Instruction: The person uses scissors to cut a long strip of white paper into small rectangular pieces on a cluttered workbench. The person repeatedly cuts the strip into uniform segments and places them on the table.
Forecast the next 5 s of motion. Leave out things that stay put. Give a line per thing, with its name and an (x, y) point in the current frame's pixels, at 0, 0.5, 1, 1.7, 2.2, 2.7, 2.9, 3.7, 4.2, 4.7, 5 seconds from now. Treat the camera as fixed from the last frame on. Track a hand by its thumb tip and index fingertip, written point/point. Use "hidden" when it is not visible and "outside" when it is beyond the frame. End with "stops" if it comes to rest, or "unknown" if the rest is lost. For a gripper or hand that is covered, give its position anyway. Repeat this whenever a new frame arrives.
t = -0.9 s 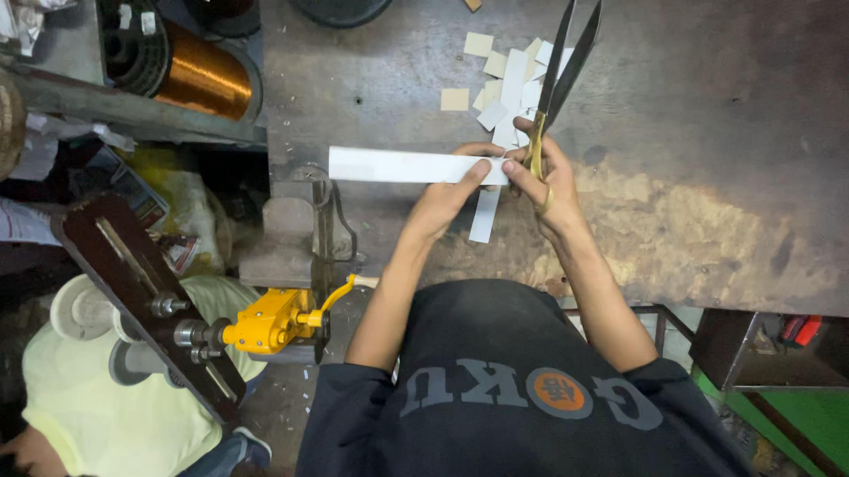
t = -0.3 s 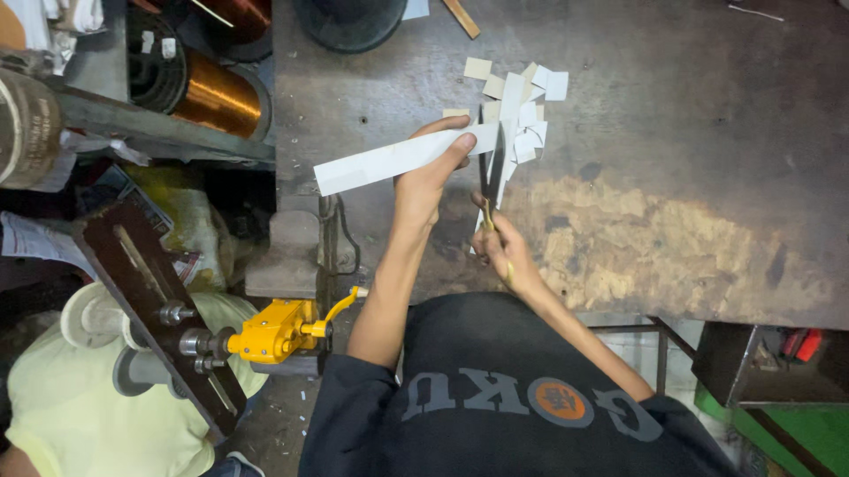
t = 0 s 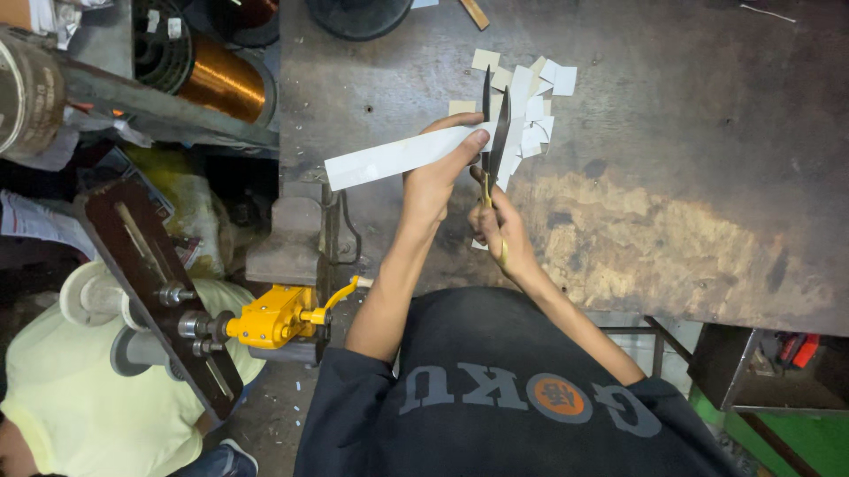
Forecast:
large scissors with brass handles: (490, 172) (487, 163) (519, 141) (501, 181) (496, 161) (531, 130) (557, 114) (496, 160) (495, 160) (571, 116) (505, 187)
white paper strip: (411, 155) (407, 160) (426, 172) (443, 140) (447, 150) (455, 159) (470, 156) (463, 142) (455, 144) (491, 150) (491, 133)
left hand: (482, 138)/(478, 118) (479, 140)/(478, 121) (486, 161)/(490, 150) (466, 128)/(467, 112) (480, 135)/(479, 119) (492, 151)/(496, 136) (479, 154)/(484, 137) (480, 135)/(482, 119) (479, 138)/(481, 122) (481, 146)/(485, 132) (485, 131)/(485, 117)
right hand: (481, 211)/(477, 172) (471, 209)/(474, 168) (489, 177)/(504, 141) (493, 216)/(487, 179) (480, 202)/(482, 165) (496, 171)/(506, 141) (515, 156)/(533, 115) (487, 199)/(480, 168) (477, 201)/(483, 168) (540, 161)/(546, 130) (504, 225)/(488, 191)

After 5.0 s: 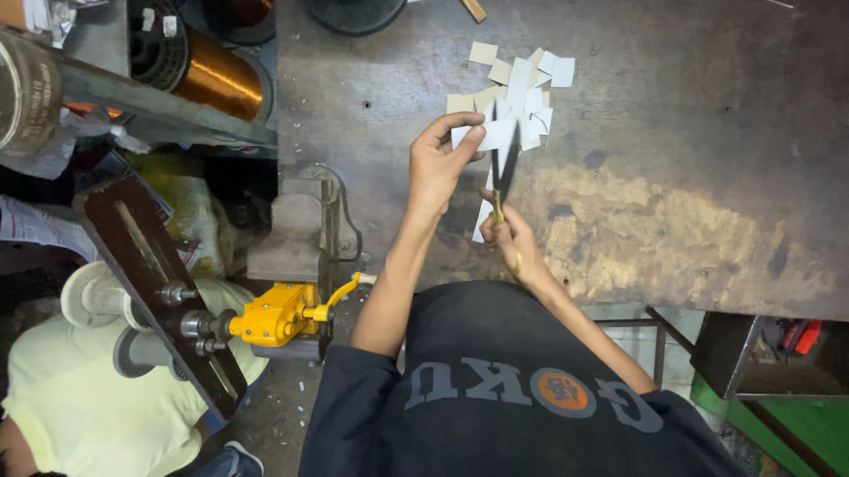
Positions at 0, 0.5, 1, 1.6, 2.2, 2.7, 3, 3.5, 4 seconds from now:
large scissors with brass handles: (500, 188) (499, 160) (501, 158) (567, 179) (540, 145) (543, 120) (554, 119) (573, 120) (586, 48)
white paper strip: (504, 152) (504, 152) (504, 152) (504, 152) (504, 152) (480, 164) (460, 154) (400, 228) (395, 163)
left hand: (479, 133)/(479, 119) (483, 133)/(484, 120) (489, 132)/(489, 119) (508, 178)/(478, 143) (477, 130)/(459, 107) (505, 95)/(490, 74) (500, 100)/(495, 68) (525, 197)/(532, 171) (522, 144)/(528, 110)
right hand: (499, 226)/(484, 193) (491, 200)/(481, 169) (482, 200)/(486, 169) (547, 201)/(550, 192) (526, 174)/(525, 172) (534, 158)/(521, 135) (537, 174)/(539, 136) (551, 169)/(559, 128) (558, 113)/(560, 71)

